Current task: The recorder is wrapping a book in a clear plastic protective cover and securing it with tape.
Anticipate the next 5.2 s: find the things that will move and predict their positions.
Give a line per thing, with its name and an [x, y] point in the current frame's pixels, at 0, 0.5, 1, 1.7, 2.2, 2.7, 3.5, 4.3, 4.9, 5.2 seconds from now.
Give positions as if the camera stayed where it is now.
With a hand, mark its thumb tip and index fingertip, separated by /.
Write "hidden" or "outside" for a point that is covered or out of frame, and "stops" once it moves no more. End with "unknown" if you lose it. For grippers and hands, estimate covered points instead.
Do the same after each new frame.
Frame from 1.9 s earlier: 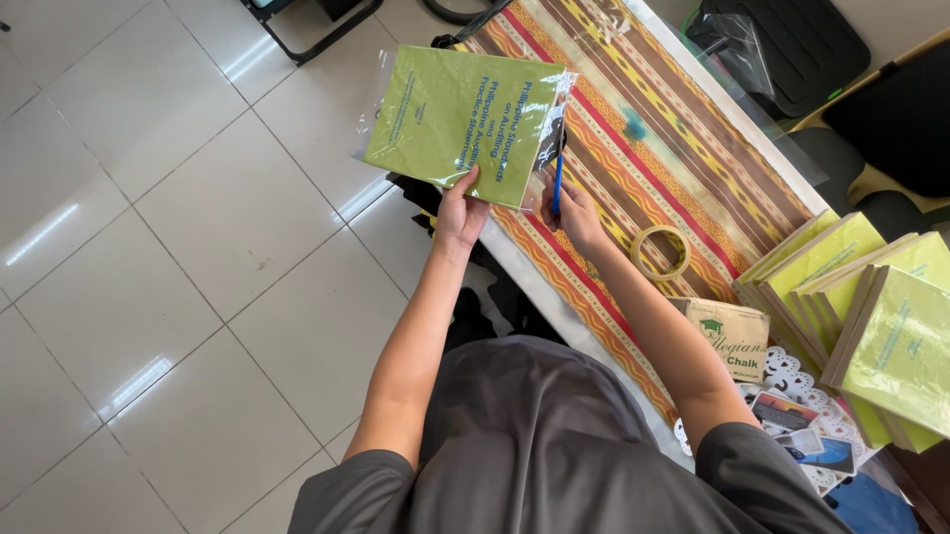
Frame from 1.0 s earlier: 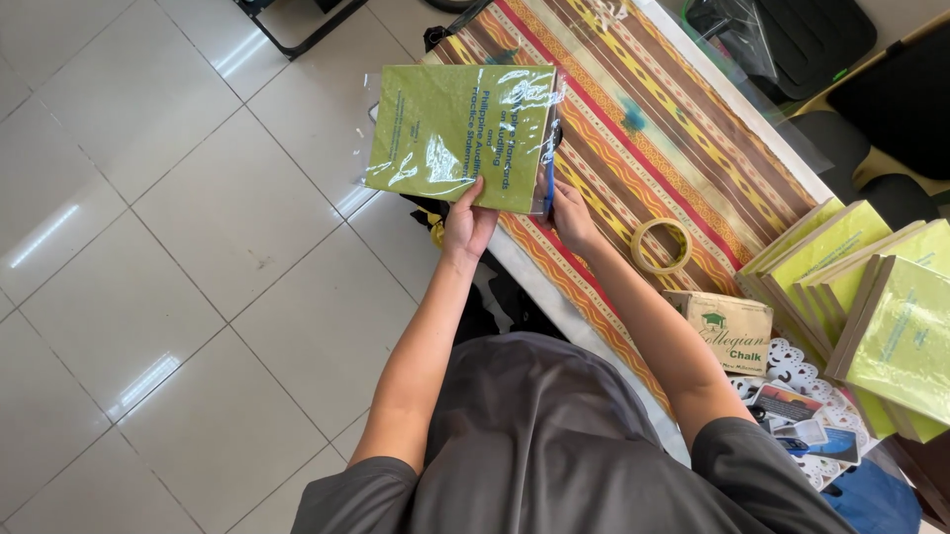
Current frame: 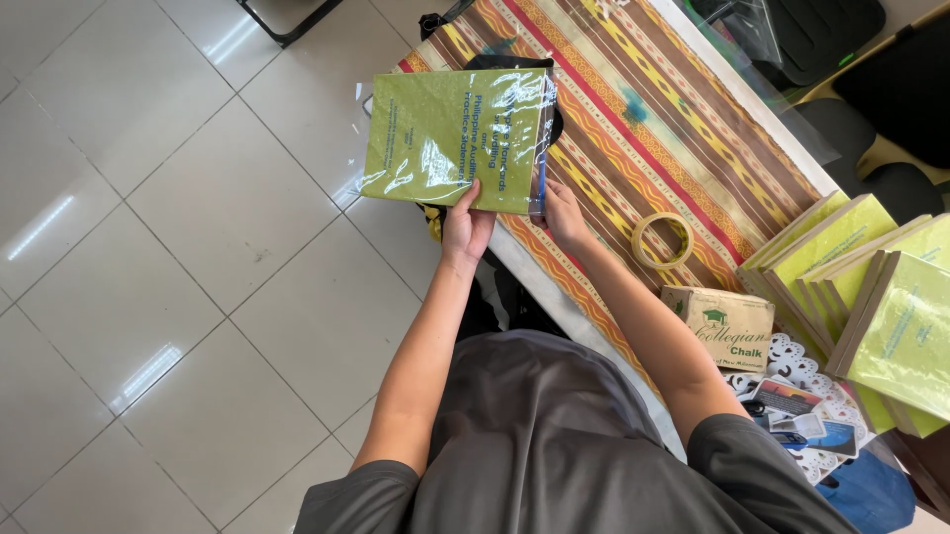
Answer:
green book in clear plastic cover: [456, 139] [453, 140] [447, 136] [450, 131] [426, 105] [432, 134] [444, 132] [445, 136] [447, 136] [435, 127]
blue-handled scissors: [543, 169] [543, 169] [555, 155] [585, 157] [607, 162] [586, 176] [586, 183] [588, 183] [593, 180] [621, 154]
left hand: [474, 181]/[478, 163] [464, 180]/[468, 165] [431, 172]/[442, 163] [422, 164]/[431, 151] [407, 155]/[407, 130] [389, 150]/[397, 128] [401, 151]/[412, 138] [402, 154]/[411, 142] stops
right hand: [539, 174]/[525, 192] [538, 176]/[536, 200] [557, 190]/[550, 197] [597, 185]/[611, 190] [617, 195]/[626, 197] [608, 197]/[623, 184] [612, 194]/[629, 189] [611, 194]/[628, 189] [615, 192]/[631, 189] [626, 184]/[629, 192]

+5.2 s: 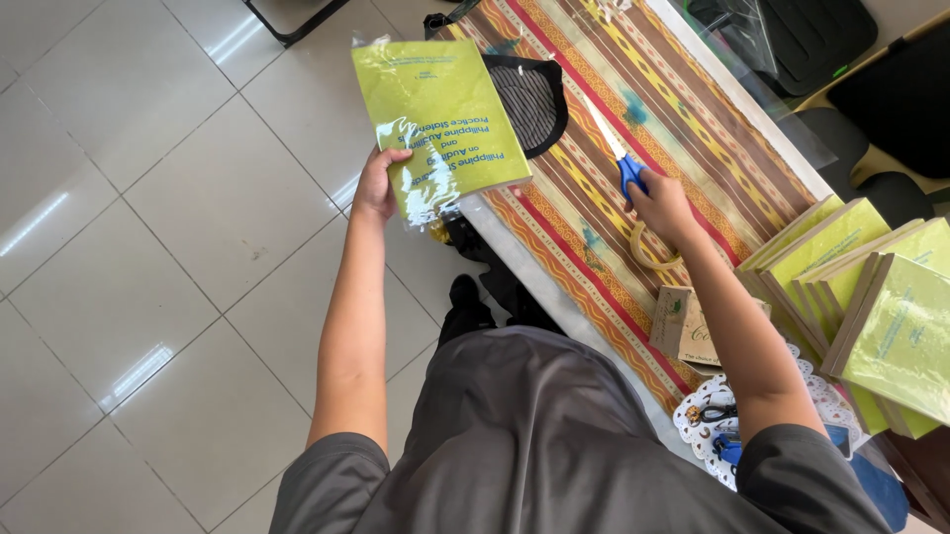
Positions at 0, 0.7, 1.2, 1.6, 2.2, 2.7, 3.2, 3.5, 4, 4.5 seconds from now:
green book in clear plastic cover: [439, 122] [452, 110] [465, 131] [476, 147] [484, 155] [516, 165] [530, 169] stops
blue-handled scissors: [622, 154] [592, 177] [610, 156] [597, 160] [595, 164] stops
left hand: [404, 152]/[410, 131] [445, 174]/[446, 148] [450, 182]/[451, 162] [457, 188]/[458, 165] [456, 183]/[460, 167] [476, 199]/[481, 171] [509, 204]/[504, 167] [521, 201]/[508, 168] [535, 218]/[517, 171] [538, 221]/[512, 162]
right hand: [626, 185]/[629, 193] [607, 200]/[618, 187] [614, 179]/[631, 176] [604, 183]/[623, 180] [614, 189]/[620, 185] [570, 152]/[554, 157] [517, 172]/[548, 144] [499, 174]/[523, 137] [505, 174]/[522, 140] [525, 169]/[537, 158]

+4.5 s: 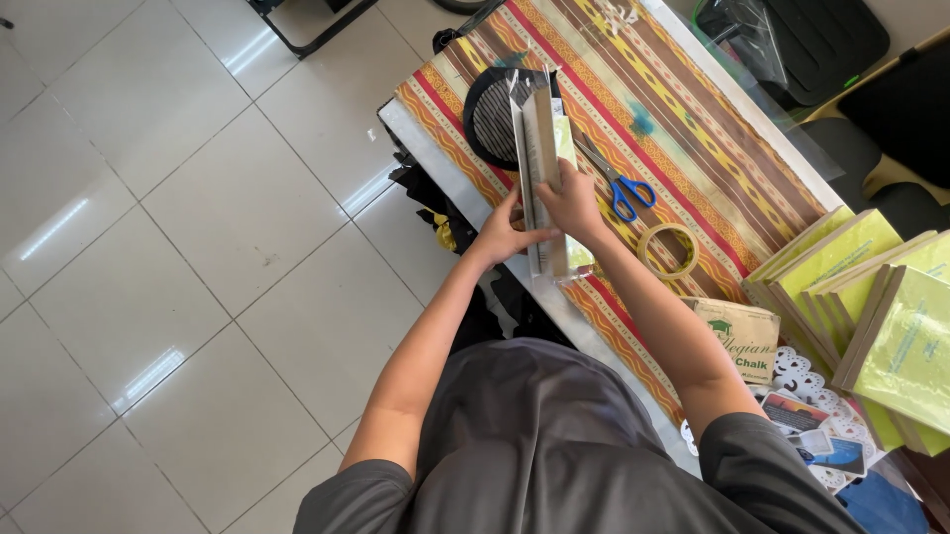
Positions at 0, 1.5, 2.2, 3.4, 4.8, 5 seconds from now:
green book in clear plastic cover: [549, 181] [567, 144] [564, 139] [565, 152] [578, 70] [586, 77]
left hand: [554, 235]/[528, 176] [477, 175]/[473, 166] [474, 175]/[470, 174] [487, 181]/[485, 164] [486, 88]/[486, 74] [490, 88]/[491, 74]
right hand: [541, 184]/[553, 172] [504, 177]/[524, 135] [491, 195]/[490, 179] [629, 175]/[674, 173] [564, 153]/[580, 153] [573, 190]/[579, 172]

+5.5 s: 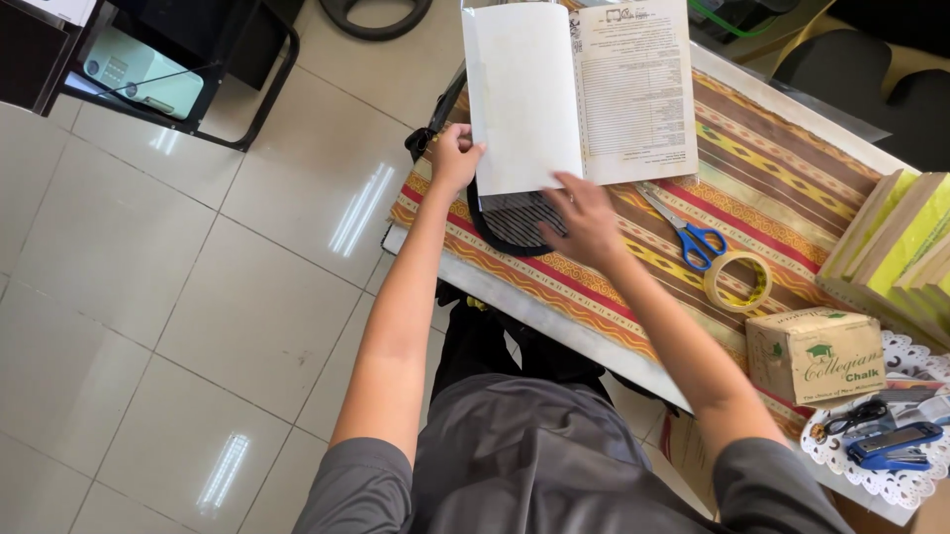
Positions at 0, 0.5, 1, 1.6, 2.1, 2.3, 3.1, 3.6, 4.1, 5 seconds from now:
left hand: [484, 146]/[476, 131] [477, 169]/[473, 164] [473, 173]/[469, 170] [472, 172]/[466, 170] [472, 174]/[461, 173] [472, 174]/[462, 173] [487, 190]/[481, 179] [487, 196]/[482, 178] [482, 193]/[480, 176] [477, 194]/[480, 170]
right hand: [541, 225]/[546, 188] [490, 222]/[490, 191] [509, 190]/[505, 177] [517, 172]/[507, 148] [515, 170]/[507, 145] [506, 177]/[507, 147] [492, 226]/[484, 196] [490, 216]/[494, 199] [489, 209]/[489, 203] [487, 201]/[495, 206]

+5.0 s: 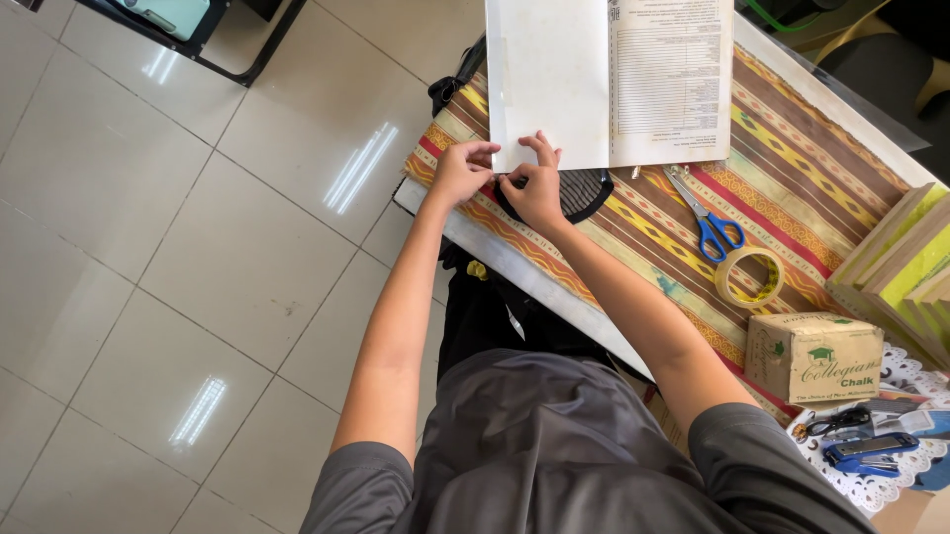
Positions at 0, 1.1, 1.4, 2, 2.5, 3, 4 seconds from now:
left hand: [492, 171]/[498, 146] [496, 171]/[497, 148] [499, 170]/[495, 149] [495, 167]/[493, 153] [491, 181]/[487, 176] stops

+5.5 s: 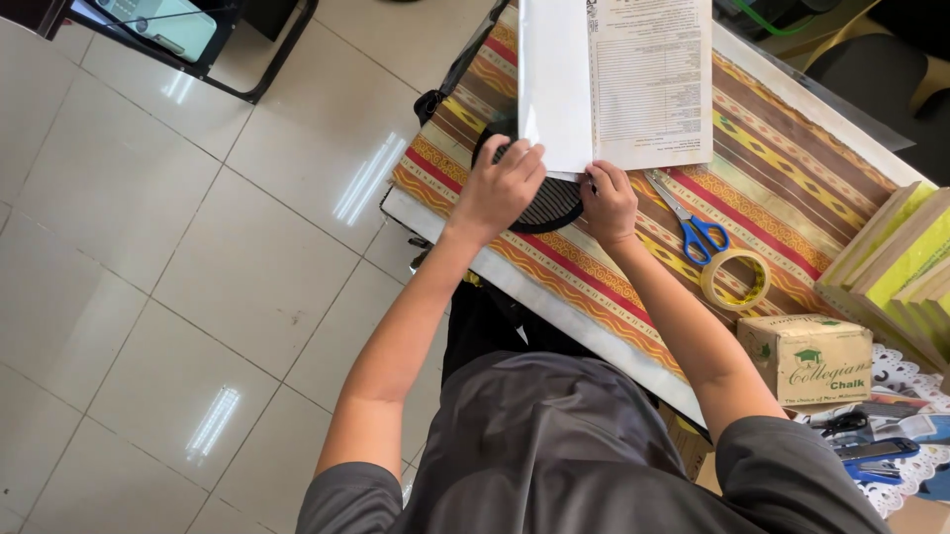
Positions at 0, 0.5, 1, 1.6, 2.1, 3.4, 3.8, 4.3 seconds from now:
green book in clear plastic cover: [606, 77] [647, 68] [634, 74] [634, 66] [605, 66] [596, 81] stops
left hand: [536, 172]/[537, 167] [670, 150]/[672, 139] [687, 137]/[689, 129] [661, 123]/[665, 114] [529, 151]/[519, 149] [489, 168]/[483, 174] [497, 174]/[489, 172] [496, 178]/[501, 165]
right hand: [585, 179]/[587, 168] [597, 171]/[605, 157] [592, 173]/[603, 148] [592, 159]/[602, 114] [585, 158]/[587, 156] [569, 165]/[577, 159] [565, 162]/[508, 139] [549, 183]/[512, 150]

